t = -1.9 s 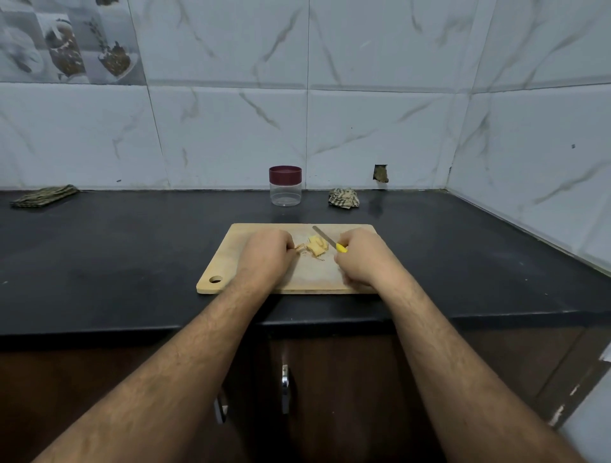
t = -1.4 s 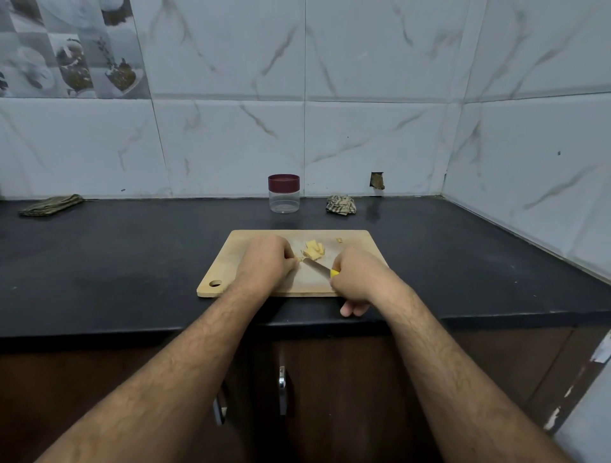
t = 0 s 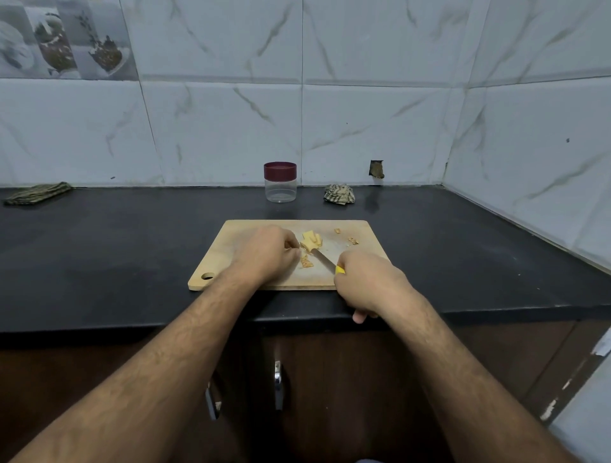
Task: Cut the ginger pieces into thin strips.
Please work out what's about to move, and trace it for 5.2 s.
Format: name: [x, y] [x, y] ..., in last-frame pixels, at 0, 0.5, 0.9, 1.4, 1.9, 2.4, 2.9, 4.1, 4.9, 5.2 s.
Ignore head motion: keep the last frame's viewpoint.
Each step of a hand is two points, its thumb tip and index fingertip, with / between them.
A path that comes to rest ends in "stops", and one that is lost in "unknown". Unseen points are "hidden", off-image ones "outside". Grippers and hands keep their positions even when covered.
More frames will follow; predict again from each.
yellow-handled knife: [332, 266] [321, 262] [317, 263] [309, 259] [312, 263] [321, 266] [309, 259] [310, 261] [317, 268] [311, 261]
unpeeled ginger knob: [287, 243] [273, 232] stops
left hand: [298, 245]/[296, 249] [305, 256]/[304, 255] stops
right hand: [349, 272]/[340, 282] [336, 272]/[316, 251] [330, 272]/[310, 253] [327, 275]/[306, 254] [334, 287]/[313, 265] [338, 283]/[319, 259] [329, 284]/[310, 256] [328, 280]/[309, 256] [337, 287]/[317, 266] [327, 278]/[309, 256]

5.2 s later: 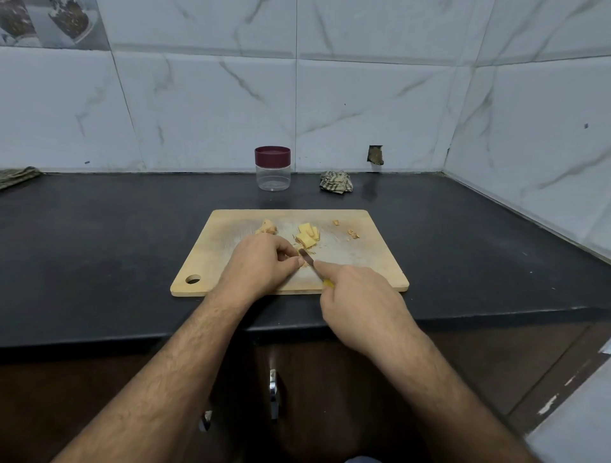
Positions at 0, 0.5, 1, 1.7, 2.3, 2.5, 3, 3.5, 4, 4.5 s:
yellow-handled knife: [310, 262] [305, 257] [322, 273] [307, 262] [305, 261] [304, 260] [320, 277] [336, 278] [295, 254] [311, 260]
ginger slice: [303, 263] [304, 263] [304, 263] [300, 263] [300, 263] [301, 263] [303, 262] [282, 256] stops
left hand: [301, 254]/[298, 254] [300, 254]/[298, 254] [298, 254]/[297, 256] [291, 254]/[288, 260] [297, 258]/[293, 256] [298, 259]/[292, 257] [298, 258]/[291, 255] [281, 244]/[284, 248] [269, 235]/[275, 235] [272, 239]/[277, 229]
right hand: [329, 281]/[308, 255] [322, 280]/[300, 251] [342, 288]/[318, 266] [327, 284]/[304, 264] [327, 285]/[303, 257] [325, 285]/[303, 262] [348, 298]/[319, 268] [354, 287]/[327, 265] [309, 274]/[293, 242] [325, 290]/[311, 272]

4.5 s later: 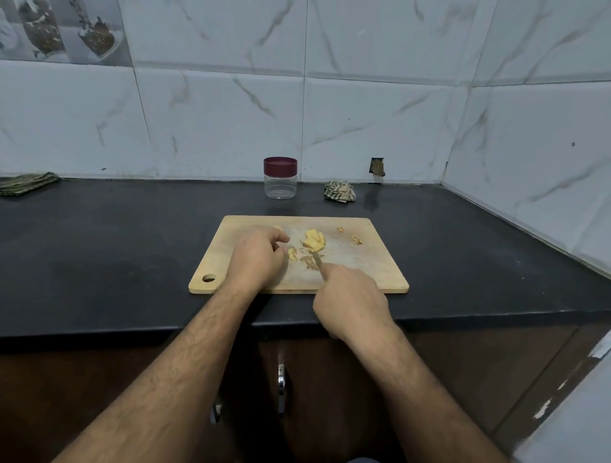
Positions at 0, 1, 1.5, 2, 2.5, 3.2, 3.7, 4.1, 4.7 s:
yellow-handled knife: [319, 263] [320, 270] [350, 267] [327, 264] [330, 261] [307, 259] [296, 252] [294, 255] [303, 259]
left hand: [282, 243]/[286, 234] [285, 243]/[285, 236] [284, 243]/[284, 236] [284, 243]/[285, 237] [285, 243]/[284, 236] [285, 249]/[290, 249] [286, 249]/[290, 246] [287, 247]/[290, 245] [282, 251]/[288, 253]
right hand: [332, 290]/[318, 274] [332, 285]/[316, 248] [363, 280]/[344, 251] [341, 277]/[326, 255] [343, 279]/[329, 260] [321, 273]/[306, 250] [309, 271]/[300, 261] [307, 277]/[297, 266] [316, 283]/[303, 267]

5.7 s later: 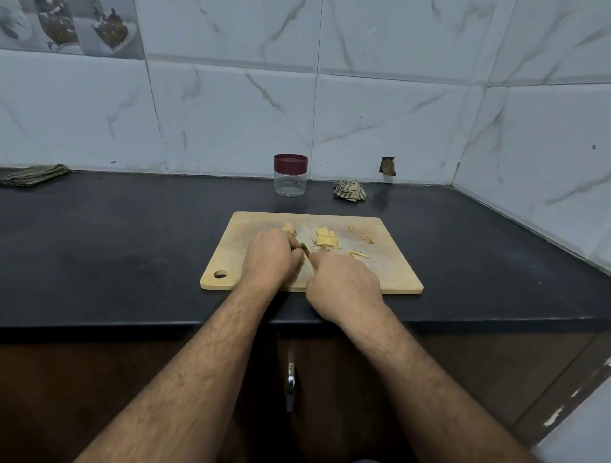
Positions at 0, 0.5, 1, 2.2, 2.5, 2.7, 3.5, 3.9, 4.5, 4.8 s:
yellow-handled knife: [306, 252] [315, 263] [314, 256] [317, 255] [307, 255] [305, 253] [329, 264] [318, 249] [317, 247] [302, 263]
left hand: [296, 247]/[302, 246] [295, 246]/[301, 247] [293, 249]/[291, 252] [295, 251]/[287, 249] [296, 252]/[287, 248] [297, 251]/[287, 248] [288, 239]/[284, 244] [282, 231]/[288, 233] [275, 227]/[281, 234] [271, 224]/[280, 228]
right hand: [320, 273]/[308, 257] [333, 288]/[314, 267] [331, 275]/[313, 247] [338, 272]/[316, 245] [325, 272]/[305, 251] [324, 270]/[305, 248] [346, 280]/[326, 250] [341, 259]/[318, 248] [339, 260]/[315, 247] [317, 276]/[311, 268]

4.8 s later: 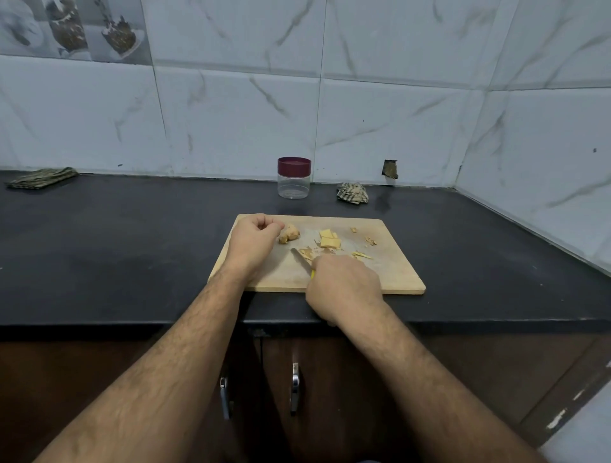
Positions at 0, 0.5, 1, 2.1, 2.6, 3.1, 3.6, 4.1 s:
yellow-handled knife: [305, 263] [310, 267] [343, 269] [359, 264] [359, 262] [368, 265] [366, 262] [362, 254]
left hand: [276, 226]/[284, 229] [279, 227]/[279, 236] [281, 226]/[283, 238] [291, 235]/[291, 244] [293, 235]/[291, 243] [293, 237]/[291, 245] [300, 236]/[302, 237] [333, 237]/[333, 231]
right hand: [321, 276]/[315, 269] [317, 279]/[316, 276] [354, 278]/[350, 276] [369, 275]/[361, 271] [367, 273]/[356, 262] [375, 272]/[369, 263] [371, 273]/[367, 260] [365, 268]/[363, 258]

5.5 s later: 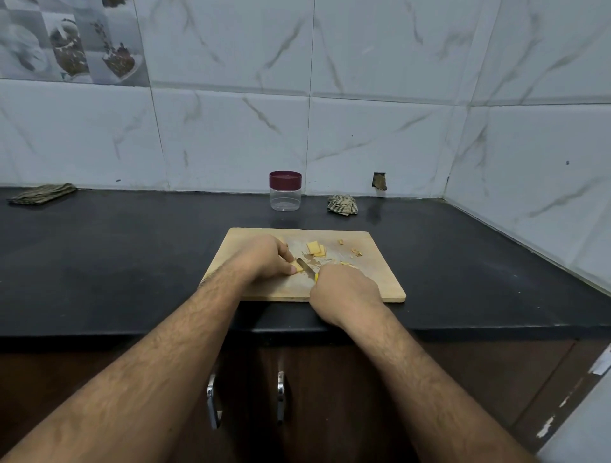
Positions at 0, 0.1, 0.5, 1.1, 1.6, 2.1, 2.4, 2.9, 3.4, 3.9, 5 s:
yellow-handled knife: [310, 271] [309, 272] [303, 267] [313, 284] [308, 273] [301, 268] [309, 282] [311, 275] [303, 272] [313, 286] [299, 269]
right hand: [324, 285]/[320, 281] [324, 288]/[322, 280] [319, 287]/[318, 277] [331, 313]/[327, 300] [325, 295]/[320, 288] [315, 292]/[312, 282] [325, 312]/[321, 298] [328, 297]/[325, 290] [316, 292]/[315, 284] [332, 319]/[326, 304] [313, 290]/[312, 284]

